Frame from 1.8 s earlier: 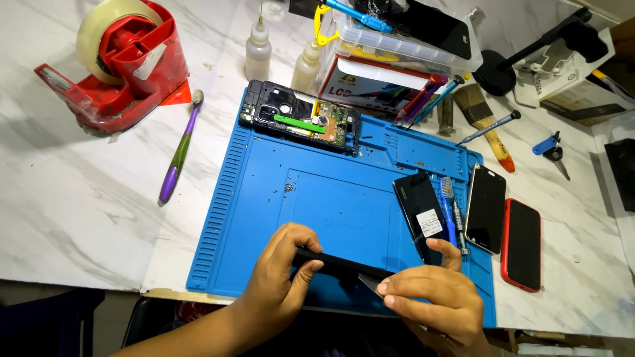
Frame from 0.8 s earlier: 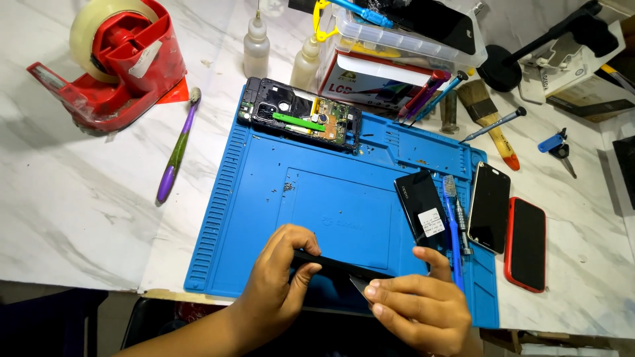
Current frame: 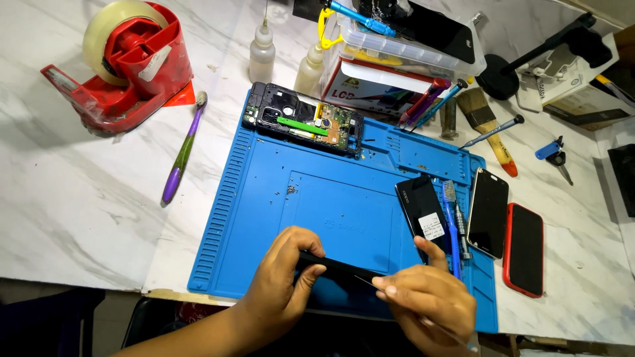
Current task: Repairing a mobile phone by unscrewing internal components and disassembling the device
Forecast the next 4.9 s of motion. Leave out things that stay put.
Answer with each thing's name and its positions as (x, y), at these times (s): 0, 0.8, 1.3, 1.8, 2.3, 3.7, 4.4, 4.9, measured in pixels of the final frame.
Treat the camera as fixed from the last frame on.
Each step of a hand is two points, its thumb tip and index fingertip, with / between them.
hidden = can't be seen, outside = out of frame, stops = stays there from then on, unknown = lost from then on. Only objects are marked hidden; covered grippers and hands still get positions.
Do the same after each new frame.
black smartphone with orange battery tab: (357, 272) (359, 273) (358, 271) (356, 266) (353, 267) (342, 261) (335, 262) (351, 268)
flat metal pry tool: (413, 310) (359, 287) (407, 316) (421, 311) (409, 322) (395, 317) (385, 325) (328, 283)
right hand: (383, 296)/(386, 294) (363, 312)/(366, 316) (381, 303)/(382, 296) (380, 291)/(386, 290) (371, 289)/(375, 292) (357, 284)/(360, 287) (349, 283)/(351, 290) (342, 311)/(342, 319)

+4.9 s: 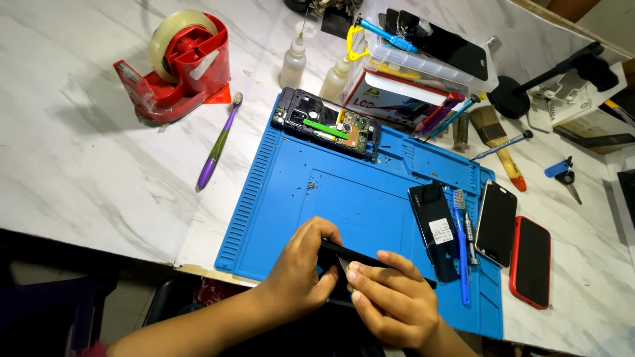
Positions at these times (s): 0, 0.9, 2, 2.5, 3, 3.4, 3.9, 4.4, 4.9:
black smartphone with orange battery tab: (367, 261) (365, 256) (335, 251) (355, 257) (360, 261) (341, 262) (333, 261) (329, 261) (326, 260)
flat metal pry tool: (347, 270) (342, 269) (384, 278) (332, 269) (333, 270) (395, 307) (390, 291) (378, 276) (368, 259)
left hand: (333, 262)/(335, 245) (336, 264)/(338, 243) (340, 268)/(338, 245) (321, 270)/(336, 249) (323, 250)/(344, 245) (318, 259)/(345, 244) (315, 260)/(346, 242) (315, 262)/(346, 241) (313, 248)/(349, 236)
right hand: (360, 295)/(359, 303) (361, 291)/(352, 287) (350, 260)/(351, 262) (341, 295)/(343, 301) (347, 296)/(345, 304) (353, 280)/(360, 285) (343, 272)/(348, 278) (339, 260)/(342, 268) (334, 250)/(340, 255)

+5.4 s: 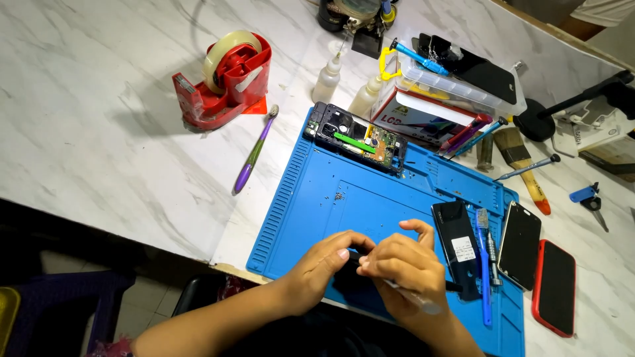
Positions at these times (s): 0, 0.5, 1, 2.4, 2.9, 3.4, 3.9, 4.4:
black smartphone with orange battery tab: (354, 268) (371, 257) (376, 265) (365, 260) (401, 270) (417, 271) (403, 256) (389, 275)
gray phone back cover: hidden hidden hidden (340, 298) (392, 295) (394, 293) (471, 343) (532, 337)
flat metal pry tool: (407, 294) (396, 322) (441, 283) (391, 324) (376, 316) (418, 348) (498, 355) hidden
left hand: (348, 250)/(374, 254) (352, 247)/(373, 248) (354, 254)/(375, 230) (358, 264)/(381, 239) (356, 264)/(379, 251) (364, 273)/(382, 253) (362, 254)/(374, 241) (353, 250)/(358, 237)
right hand: (361, 263)/(364, 277) (365, 285)/(366, 298) (391, 268)/(401, 269) (351, 293)/(353, 303) (381, 341)/(376, 349) (440, 305)/(422, 292) (483, 323)/(471, 308) (536, 338)/(516, 293)

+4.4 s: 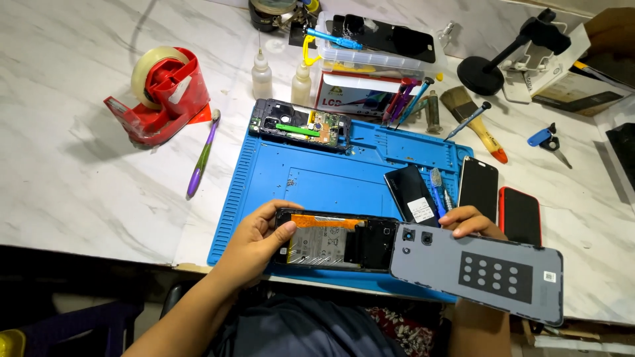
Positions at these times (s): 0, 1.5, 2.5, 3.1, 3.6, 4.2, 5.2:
black smartphone with orange battery tab: (335, 241) (322, 268) (326, 229) (331, 234) (330, 227) (332, 222) (332, 222)
gray phone back cover: (476, 273) (480, 321) (386, 224) (380, 239) (378, 233) stops
flat metal pry tool: hidden (515, 285) (430, 240) hidden hidden (436, 229) (444, 230)
left hand: (296, 224)/(303, 211) (275, 233)/(286, 220) (315, 274)/(303, 251) (314, 293)/(316, 245) (313, 280)/(311, 237) (320, 272)/(310, 238) (312, 273)/(307, 239)
right hand: (480, 273)/(459, 235) (517, 277)/(499, 287) (413, 221)/(401, 216) (414, 243)/(400, 230) (417, 243)/(408, 218) (414, 240)/(443, 219) (430, 240)/(451, 219)

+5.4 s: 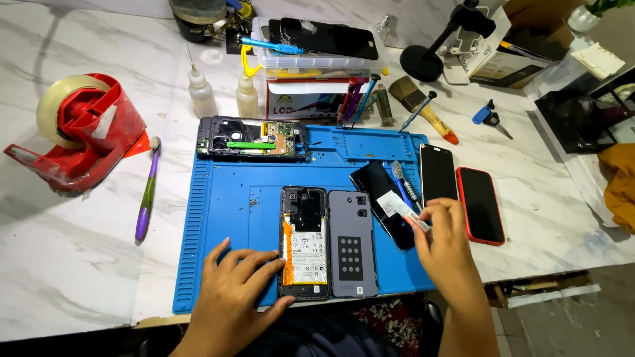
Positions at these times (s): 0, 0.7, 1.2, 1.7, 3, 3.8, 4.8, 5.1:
flat metal pry tool: (411, 216) (377, 205) stops
gray precision screwdriver: (411, 191) (424, 201) (451, 221) (456, 223) (315, 282) (316, 281) (320, 287) (331, 277)
left hand: (292, 298)/(281, 263) (290, 303)/(280, 266) (292, 304)/(281, 263) (294, 294)/(285, 269) (296, 288)/(275, 293) (297, 287)/(276, 291) (327, 285)/(313, 288) (327, 289)/(332, 273)
right hand: (417, 228)/(420, 218) (434, 217)/(440, 212) (466, 210)/(475, 209) (450, 223)/(482, 232) (319, 297)/(326, 285) (322, 297)/(331, 282) (338, 303)/(333, 289) (346, 293)/(343, 280)

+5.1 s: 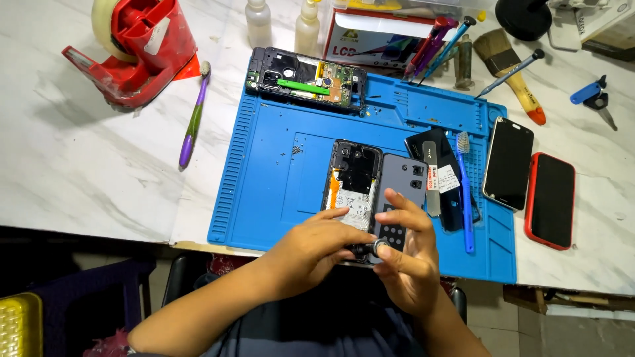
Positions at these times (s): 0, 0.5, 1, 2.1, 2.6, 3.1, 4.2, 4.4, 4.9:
gray precision screwdriver: (369, 248) (360, 247) (353, 247) (395, 249) (381, 252) (379, 254) (367, 269) (365, 271) (370, 263)
left hand: (357, 256)/(366, 241) (340, 249)/(325, 233) (312, 224)/(305, 226) (343, 240)/(338, 241) (341, 227)/(334, 229) (339, 221)/(329, 221) (335, 221)/(330, 223) stops
right hand: (380, 267)/(380, 253) (367, 256)/(374, 247) (343, 259)/(364, 246) (371, 255)/(427, 254) (365, 262)/(409, 251) (363, 262)/(400, 256) (359, 273)/(385, 277) (356, 272)/(388, 280) (356, 277)/(390, 272)

